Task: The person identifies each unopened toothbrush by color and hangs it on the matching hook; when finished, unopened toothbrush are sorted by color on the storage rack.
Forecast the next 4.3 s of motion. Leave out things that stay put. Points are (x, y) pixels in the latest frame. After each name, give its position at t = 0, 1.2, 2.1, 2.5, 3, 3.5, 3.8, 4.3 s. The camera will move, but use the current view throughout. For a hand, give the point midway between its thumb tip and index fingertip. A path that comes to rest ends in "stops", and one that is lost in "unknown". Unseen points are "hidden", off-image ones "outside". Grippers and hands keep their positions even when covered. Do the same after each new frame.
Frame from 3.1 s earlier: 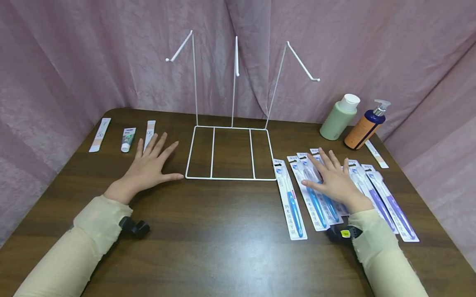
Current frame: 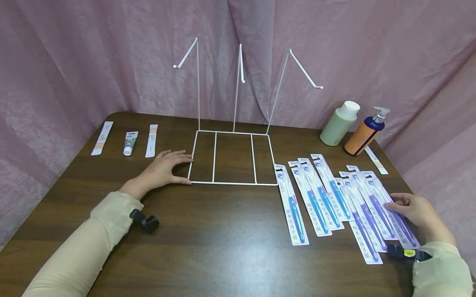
purple toothbrush in blister pack: (392, 210) (386, 163) (339, 124) (321, 124) (304, 119) (293, 103) (288, 96) (285, 90)
right hand: (385, 200) (385, 158) (339, 124) (322, 124) (304, 120) (293, 105) (287, 99) (284, 93)

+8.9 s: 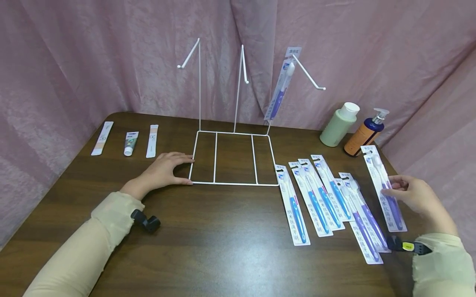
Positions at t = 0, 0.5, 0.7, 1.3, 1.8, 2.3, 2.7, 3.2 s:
purple toothbrush in blister pack: (384, 189) (377, 154) (370, 139) (336, 123) (316, 127) (305, 116) (299, 106) hidden
right hand: (381, 185) (376, 157) (369, 144) (334, 131) (316, 132) (304, 122) (297, 112) unknown

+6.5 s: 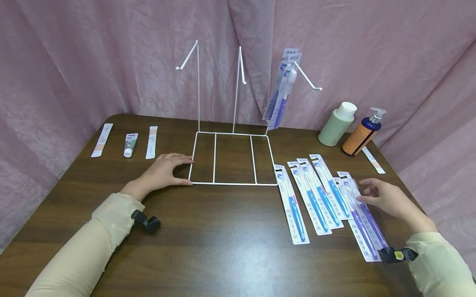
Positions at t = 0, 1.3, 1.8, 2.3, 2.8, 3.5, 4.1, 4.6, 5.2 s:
purple toothbrush in blister pack: (364, 211) (366, 210) (372, 206) (376, 183) (362, 151) (332, 126) (312, 128) (303, 118) (291, 103)
right hand: (354, 191) (356, 195) (362, 192) (369, 169) (361, 142) (334, 121) (313, 123) (304, 114) (293, 99)

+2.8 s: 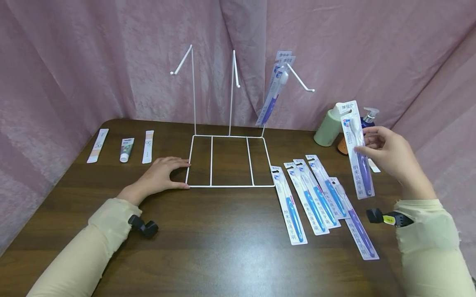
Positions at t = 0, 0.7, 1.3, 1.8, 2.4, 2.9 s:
purple toothbrush in blister pack: (357, 150) (327, 126) (307, 129) (298, 119) (286, 105) (282, 101)
right hand: (355, 142) (328, 121) (308, 124) (299, 115) (288, 100) (284, 98)

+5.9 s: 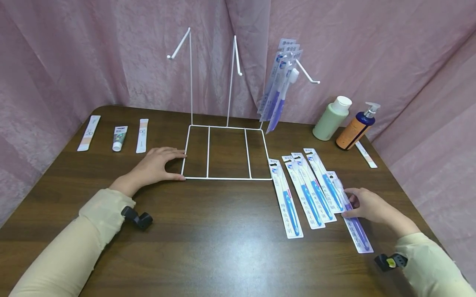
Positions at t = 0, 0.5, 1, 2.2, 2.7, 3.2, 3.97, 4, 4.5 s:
purple toothbrush in blister pack: (350, 212) (355, 206) (359, 205) (364, 152) (340, 123) (325, 120) (306, 118) (305, 118) (295, 107)
right hand: (340, 203) (350, 199) (352, 198) (360, 149) (340, 125) (324, 123) (305, 122) (305, 122) (294, 110)

